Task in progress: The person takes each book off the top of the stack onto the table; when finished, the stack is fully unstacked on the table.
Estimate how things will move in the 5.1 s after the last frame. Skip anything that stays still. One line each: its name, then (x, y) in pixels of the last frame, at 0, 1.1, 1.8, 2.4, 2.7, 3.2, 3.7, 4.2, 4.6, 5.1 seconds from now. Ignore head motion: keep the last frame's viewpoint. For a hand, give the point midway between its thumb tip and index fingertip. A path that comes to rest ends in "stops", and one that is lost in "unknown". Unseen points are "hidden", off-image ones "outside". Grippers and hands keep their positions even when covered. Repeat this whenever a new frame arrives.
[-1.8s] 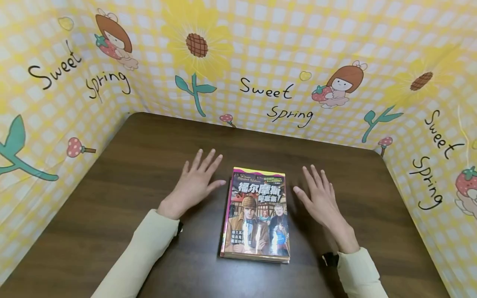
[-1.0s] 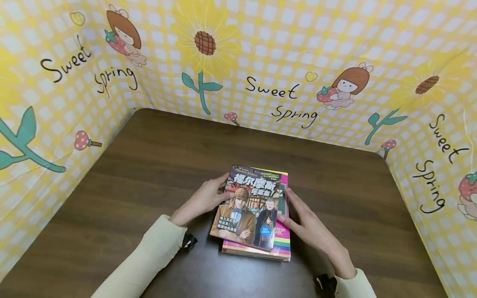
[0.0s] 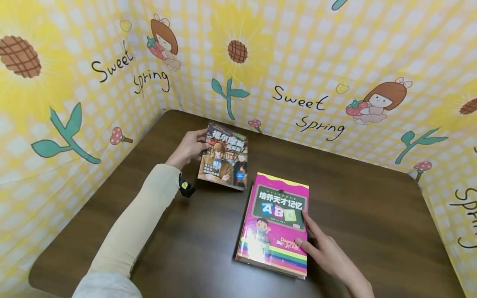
Sherlock Holmes book with brown-coated detective: (224, 156) (220, 148) (218, 146) stops
pink ABC book: (274, 222) (274, 222) (274, 222) (274, 222) (274, 222) (274, 222) (274, 222) (285, 213) stops
left hand: (202, 137) (202, 134) (204, 133) (218, 150) (244, 189) (249, 204) stops

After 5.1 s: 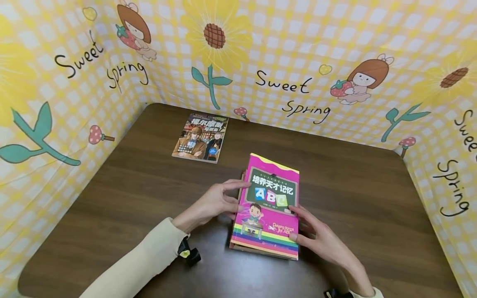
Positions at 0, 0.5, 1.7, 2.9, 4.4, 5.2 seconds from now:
pink ABC book: (268, 204) (258, 181) (251, 136) (246, 143) stops
left hand: (240, 194) (230, 172) (227, 128) (223, 137) (232, 138) (239, 205)

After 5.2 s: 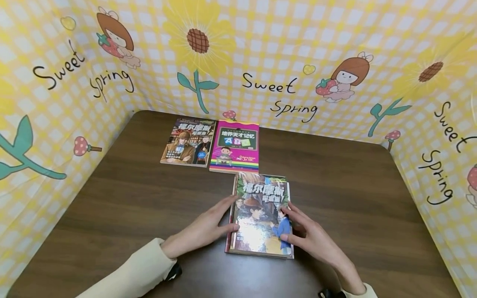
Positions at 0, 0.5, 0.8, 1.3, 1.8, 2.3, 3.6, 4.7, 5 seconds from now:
Sherlock Holmes book with blue-coated figure: (262, 214) (262, 214) (264, 214) (271, 215) (273, 216) (289, 176) (284, 155) stops
left hand: (231, 208) (233, 218) stops
right hand: (272, 219) (271, 220) (272, 220) (282, 218) (289, 215) (300, 178) (290, 157) (289, 160) (287, 171)

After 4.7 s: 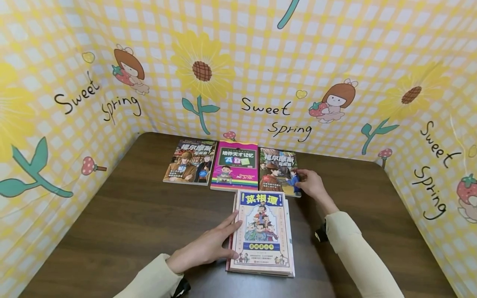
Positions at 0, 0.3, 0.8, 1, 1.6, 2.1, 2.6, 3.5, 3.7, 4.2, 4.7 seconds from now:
cream book with blue title banner: (262, 232) (262, 232) (262, 232) (262, 232) (264, 228) (267, 229) (271, 229) (311, 174) (314, 169) (322, 174) (322, 174)
right hand: (287, 176) (285, 185) (272, 223) (271, 226) (273, 227) (277, 226) (283, 222) (323, 172) (324, 166) (331, 170) (329, 172)

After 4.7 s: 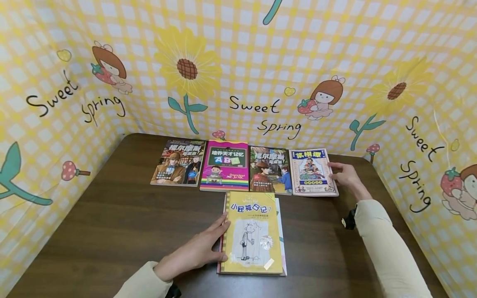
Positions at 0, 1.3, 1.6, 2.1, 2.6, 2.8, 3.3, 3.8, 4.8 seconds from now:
right hand: (319, 169) (318, 172) (322, 169) (297, 183) (262, 220) (260, 223) (260, 225) (262, 224) (270, 225)

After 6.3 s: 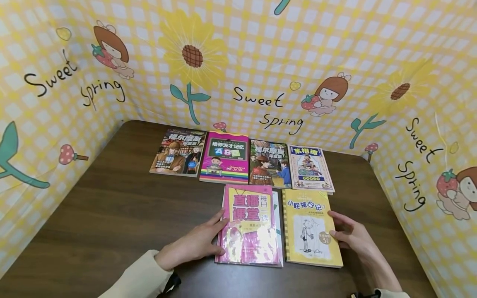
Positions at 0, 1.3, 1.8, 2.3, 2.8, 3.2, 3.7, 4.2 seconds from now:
pink and yellow workbook: (249, 223) (249, 223) (249, 223) (249, 223) (249, 223) (250, 221) (249, 222) (213, 210)
left hand: (221, 233) (222, 232) (223, 230) (224, 230) (226, 230) (226, 221) (225, 216) (187, 204)
right hand: (319, 220) (304, 216) (270, 226) (268, 232) stops

